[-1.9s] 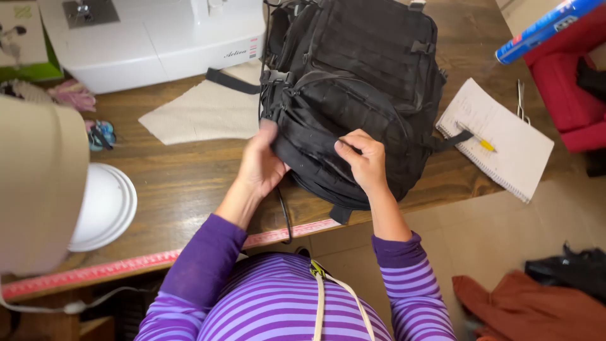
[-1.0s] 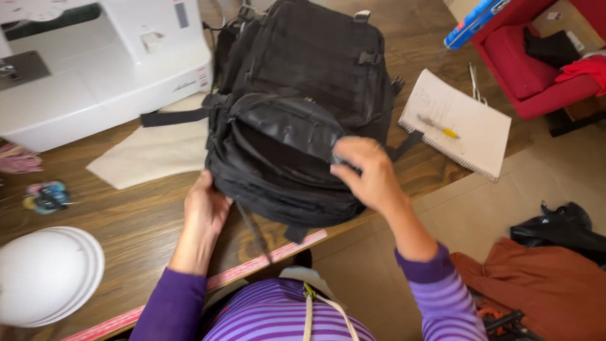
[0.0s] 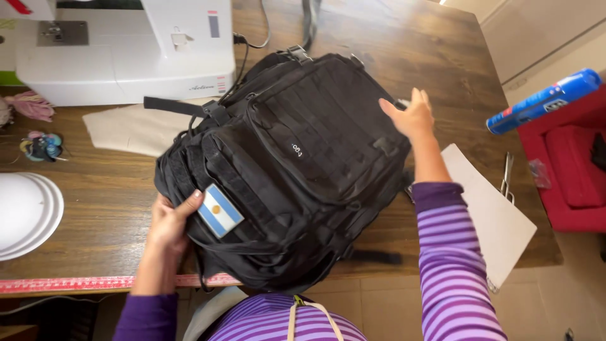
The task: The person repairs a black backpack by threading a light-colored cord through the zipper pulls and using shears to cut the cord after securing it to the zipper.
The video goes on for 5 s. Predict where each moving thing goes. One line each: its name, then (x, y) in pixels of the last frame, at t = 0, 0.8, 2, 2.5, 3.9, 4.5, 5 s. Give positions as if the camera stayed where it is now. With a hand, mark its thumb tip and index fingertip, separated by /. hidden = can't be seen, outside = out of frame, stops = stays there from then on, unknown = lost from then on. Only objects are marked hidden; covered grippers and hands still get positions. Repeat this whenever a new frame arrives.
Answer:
black backpack: (289, 169) (335, 201) (302, 201) (301, 207) (291, 203) (292, 198) (284, 205)
left hand: (206, 189)/(189, 177) (194, 161)/(195, 151) (202, 192)/(195, 195) (224, 220)/(229, 213) (197, 186)/(198, 189) (223, 276)/(227, 253) (235, 281)/(232, 255)
right hand: (380, 101)/(416, 91) (490, 243)/(493, 255) (223, 262)/(225, 251) (227, 266)/(244, 248) (261, 232)/(258, 242) (315, 214)/(313, 213) (247, 220)/(245, 223)

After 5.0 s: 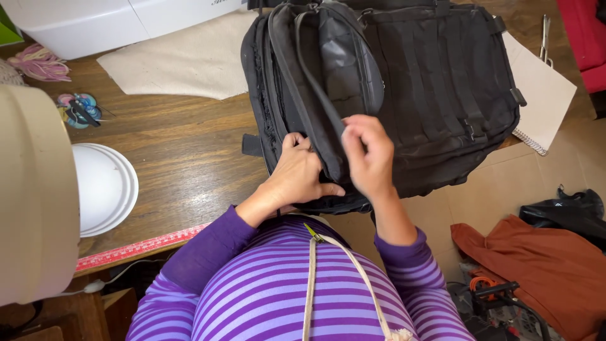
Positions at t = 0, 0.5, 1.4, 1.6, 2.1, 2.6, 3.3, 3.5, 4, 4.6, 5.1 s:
left hand: (339, 191)/(326, 170) (345, 172)/(325, 171) (276, 139)/(277, 146) (295, 138)/(287, 147) (283, 145)/(262, 143) (283, 128)/(290, 121) (290, 130)/(278, 119) (295, 138)/(291, 132) (276, 144)/(272, 118) (307, 165)/(288, 168) (294, 149)/(284, 150)
right hand: (348, 127)/(345, 131) (332, 186)/(342, 185) (378, 126)/(383, 112) (330, 136)/(328, 126) (286, 120)/(297, 118) (325, 106)/(326, 108) (302, 118)/(312, 120) (303, 116)/(313, 119) (305, 121)/(313, 125) (300, 128)/(308, 128) (302, 128)/(307, 127)

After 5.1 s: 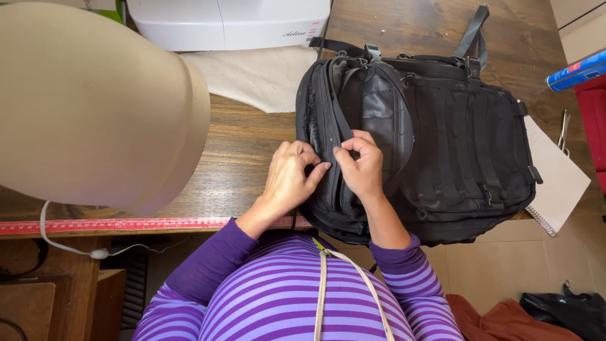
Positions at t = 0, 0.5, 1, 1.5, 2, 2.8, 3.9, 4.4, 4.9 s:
left hand: (327, 167)/(317, 166) (307, 121)/(291, 115) (312, 95)/(306, 102) (308, 99)/(310, 100) (303, 99)/(304, 103) (303, 98)/(303, 102) (318, 101)/(317, 103) (318, 84)/(314, 85) (320, 157)/(317, 152)
right hand: (337, 151)/(342, 151) (329, 120)/(335, 106) (348, 127)/(347, 120) (342, 128)/(334, 124) (328, 134)/(314, 131) (323, 140)/(316, 132) (330, 91)/(343, 98) (321, 100)/(337, 100) (323, 89)/(341, 97)

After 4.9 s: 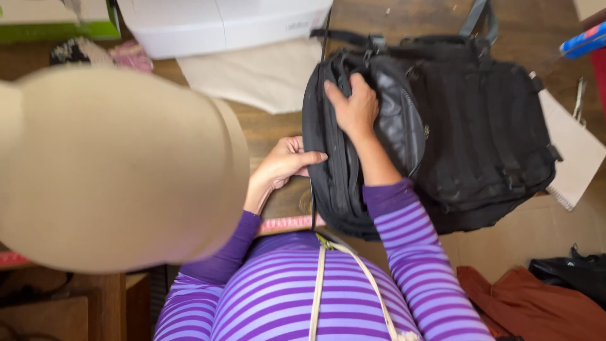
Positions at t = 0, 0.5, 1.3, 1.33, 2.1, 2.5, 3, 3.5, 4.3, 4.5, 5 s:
black backpack: (424, 138) (427, 140) (428, 141) (428, 142) (436, 158) (437, 153) (418, 150) (423, 160) (396, 130) (400, 132) (400, 135)
left hand: (329, 156)/(325, 152) (326, 199)/(328, 191) (330, 205)/(325, 188) (331, 205)/(325, 188) (342, 195)/(349, 166) (326, 133)/(332, 115) (326, 73)/(336, 70) (352, 112)/(343, 108) (325, 94)/(297, 111) (318, 100)/(300, 111) (325, 86)/(301, 106)
right hand: (326, 83)/(345, 89) (332, 81)/(343, 87) (344, 77)/(345, 81) (343, 78)/(345, 81) (345, 195)/(358, 164) (353, 185)/(352, 171) (374, 213)/(381, 217) (416, 238)/(413, 237) (379, 203)/(386, 210) (369, 222)/(377, 223) (383, 229)/(389, 233)

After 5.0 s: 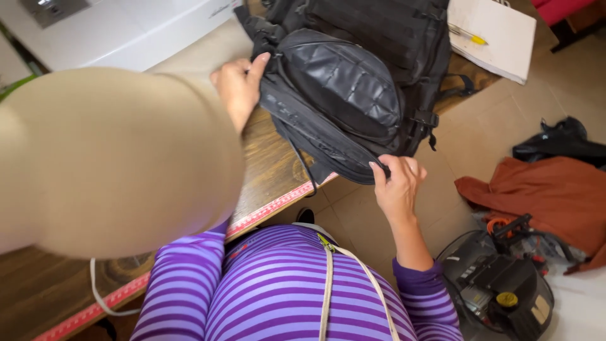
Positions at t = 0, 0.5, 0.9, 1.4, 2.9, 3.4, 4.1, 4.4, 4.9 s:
black backpack: (352, 71) (356, 70) (354, 74) (362, 83) (377, 86) (384, 92) stops
left hand: (266, 55)/(253, 83) (261, 46)/(241, 75) (249, 57)/(244, 74) (375, 161)/(372, 162) (363, 171)/(359, 164) (362, 172)/(361, 166) (356, 175)/(360, 172) (352, 173)/(356, 171) (353, 173)/(351, 164)
right hand: (373, 163)/(379, 163) (388, 161)/(400, 150) (387, 154)/(394, 143) (385, 144)/(396, 135) (396, 199)/(387, 198) (383, 180)/(382, 178) (377, 180)/(377, 177) (377, 181)/(377, 179) (377, 181)/(375, 182)

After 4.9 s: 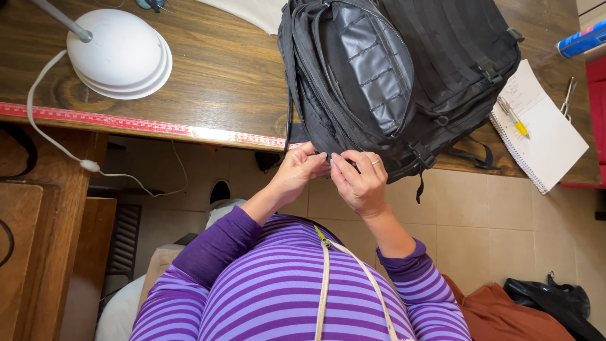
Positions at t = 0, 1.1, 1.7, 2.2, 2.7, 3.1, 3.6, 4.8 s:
black backpack: (393, 80) (397, 78) (387, 88) (383, 91) (386, 88) (388, 82) (392, 82) (376, 82)
small yellow-green thread shears: (321, 235) (321, 235) (321, 235) (321, 235) (321, 235) (321, 235) (321, 235) (276, 239)
left hand: (326, 156)/(330, 148) (329, 149)/(335, 146) (323, 154)/(328, 152) (324, 151)/(331, 150) (333, 150)/(335, 145) (329, 155)/(328, 150) (308, 141)/(316, 149) (327, 149)/(323, 148)

